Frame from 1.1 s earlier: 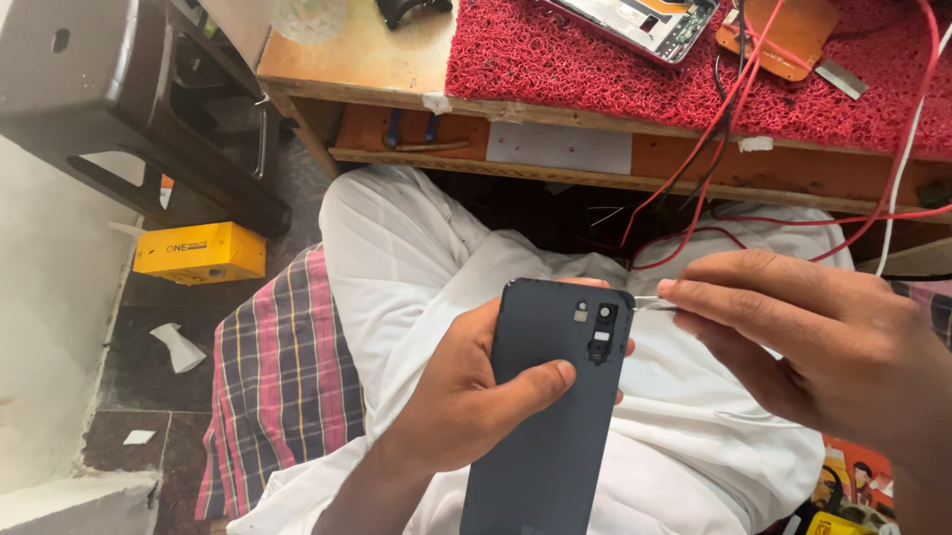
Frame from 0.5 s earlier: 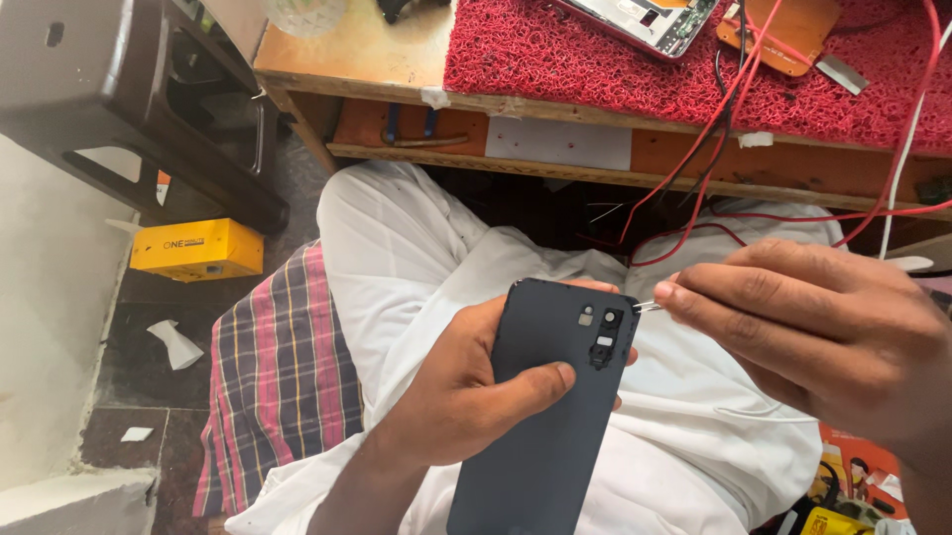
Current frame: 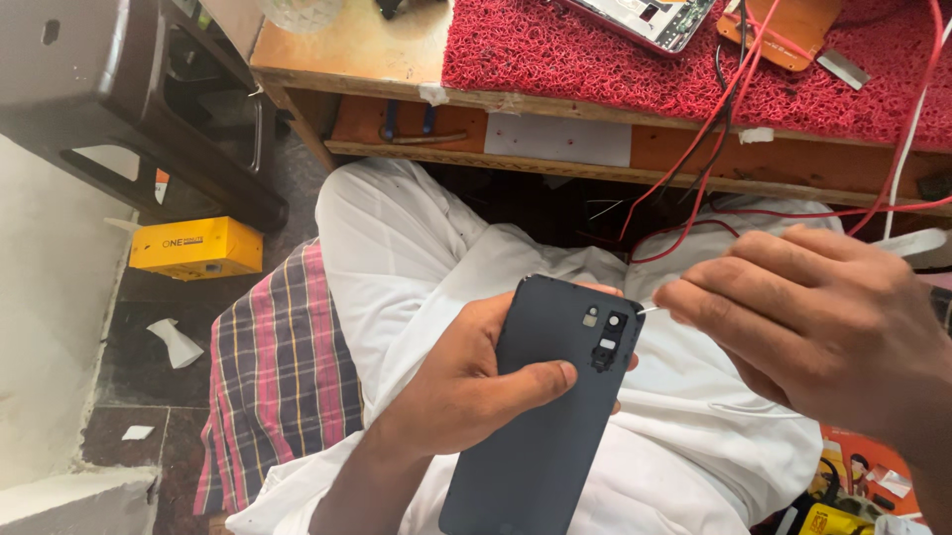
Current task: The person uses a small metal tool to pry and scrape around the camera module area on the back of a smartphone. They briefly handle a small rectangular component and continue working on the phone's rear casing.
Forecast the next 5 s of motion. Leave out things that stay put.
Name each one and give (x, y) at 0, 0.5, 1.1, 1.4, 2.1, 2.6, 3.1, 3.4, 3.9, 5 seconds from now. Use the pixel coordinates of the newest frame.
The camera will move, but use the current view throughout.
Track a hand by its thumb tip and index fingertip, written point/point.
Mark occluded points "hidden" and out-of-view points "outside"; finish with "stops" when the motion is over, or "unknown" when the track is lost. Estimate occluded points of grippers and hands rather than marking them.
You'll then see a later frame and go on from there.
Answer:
metal tweezers: (652, 309) (655, 320) (661, 322) (659, 324) (670, 325) (668, 321) (662, 322) (692, 320) (668, 325) (711, 312)
left hand: (568, 376)/(608, 306) (575, 379)/(615, 311) (578, 383)/(615, 315) (577, 385)/(615, 315) (584, 387)/(618, 323) (584, 388)/(619, 323) (585, 390)/(620, 326) (588, 392)/(625, 329) (589, 392)/(622, 334) (586, 389)/(611, 341)
right hand: (692, 325)/(676, 298) (694, 331)/(674, 308) (699, 342)/(689, 311) (693, 343)/(683, 312) (688, 339)/(691, 311) (694, 341)/(690, 316) (696, 338)/(683, 312) (699, 341)/(690, 311) (701, 339)/(682, 311) (695, 326)/(690, 302)

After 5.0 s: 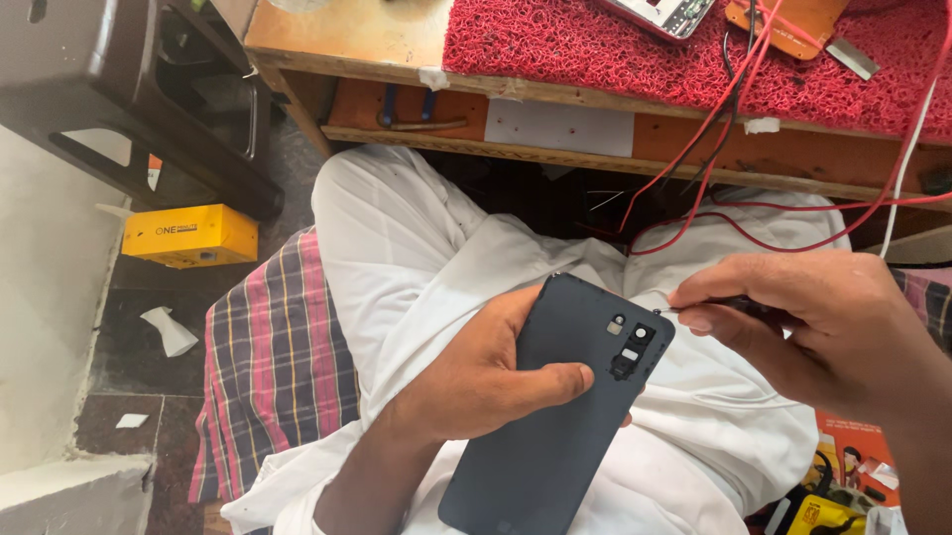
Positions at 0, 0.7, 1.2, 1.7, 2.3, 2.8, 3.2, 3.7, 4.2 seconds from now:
dark gray phone back cover: (556, 407) (555, 405) (519, 387) (530, 375) (519, 373) stops
metal tweezers: (711, 305) (670, 312) (691, 346) (690, 338) (634, 335) (624, 332) (625, 332) (633, 332) (622, 327)
left hand: (586, 380)/(612, 332) (585, 381)/(620, 303) (562, 377)/(636, 321) (571, 353)/(619, 292) (558, 349)/(604, 279) (552, 343)/(600, 279) (554, 343)/(599, 279) (554, 341)/(600, 277) (552, 335)/(595, 266)
right hand: (695, 319)/(690, 295) (694, 324)/(696, 299) (697, 362)/(683, 340) (691, 361)/(675, 332) (656, 365)/(651, 337) (648, 357)/(637, 331) (648, 353)/(634, 330) (639, 350)/(645, 328) (634, 342)/(637, 328)

